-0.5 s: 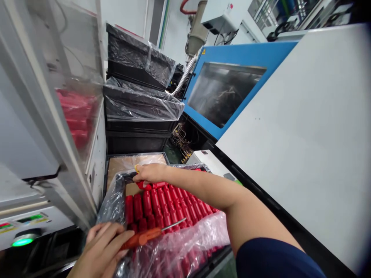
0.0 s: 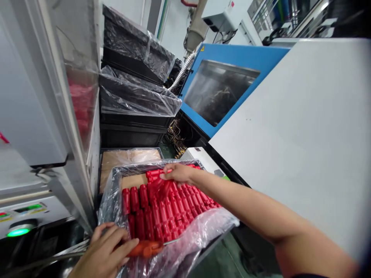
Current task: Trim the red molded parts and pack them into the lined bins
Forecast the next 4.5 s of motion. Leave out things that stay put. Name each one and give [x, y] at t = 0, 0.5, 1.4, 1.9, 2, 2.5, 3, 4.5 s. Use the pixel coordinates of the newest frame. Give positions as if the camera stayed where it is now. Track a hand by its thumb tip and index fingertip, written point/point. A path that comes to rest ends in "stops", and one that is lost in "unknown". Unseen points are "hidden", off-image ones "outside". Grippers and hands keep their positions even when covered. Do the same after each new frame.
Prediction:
orange-handled tool with metal tip: [145, 249] [147, 248] [147, 247] [147, 246] [147, 247] [148, 247] [152, 238] hidden
bunch of red molded parts: [153, 191] [163, 205] [161, 204] [161, 197] [162, 196] [158, 199] [158, 202] hidden
left hand: [119, 248]/[138, 243] [118, 250]/[139, 243] [118, 250]/[139, 243] [119, 251]/[139, 242] [119, 250]/[140, 242] [123, 252]/[139, 238] [135, 245]/[146, 228] outside

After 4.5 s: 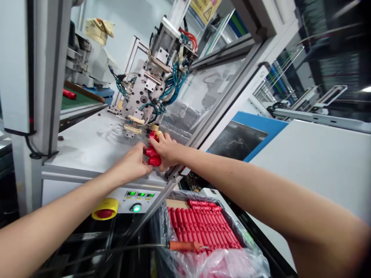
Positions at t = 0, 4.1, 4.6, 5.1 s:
orange-handled tool with metal tip: [187, 247] hidden hidden [211, 233]
bunch of red molded parts: hidden [191, 239] [191, 239] [195, 224]
right hand: [162, 169]/[149, 143] [202, 210]/[200, 207] [203, 207]/[200, 204] [199, 210]/[200, 215]

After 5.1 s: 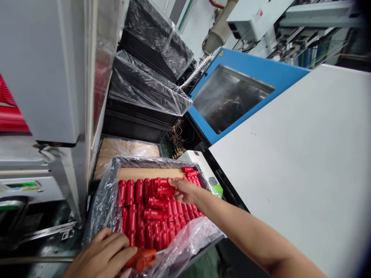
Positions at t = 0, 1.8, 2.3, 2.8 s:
bunch of red molded parts: [162, 193] [154, 203] hidden outside
right hand: [167, 180]/[168, 185] [155, 231]/[147, 194] unknown

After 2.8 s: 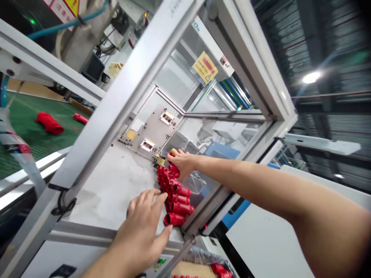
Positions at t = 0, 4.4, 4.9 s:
right hand: [182, 182]/[168, 163] outside outside

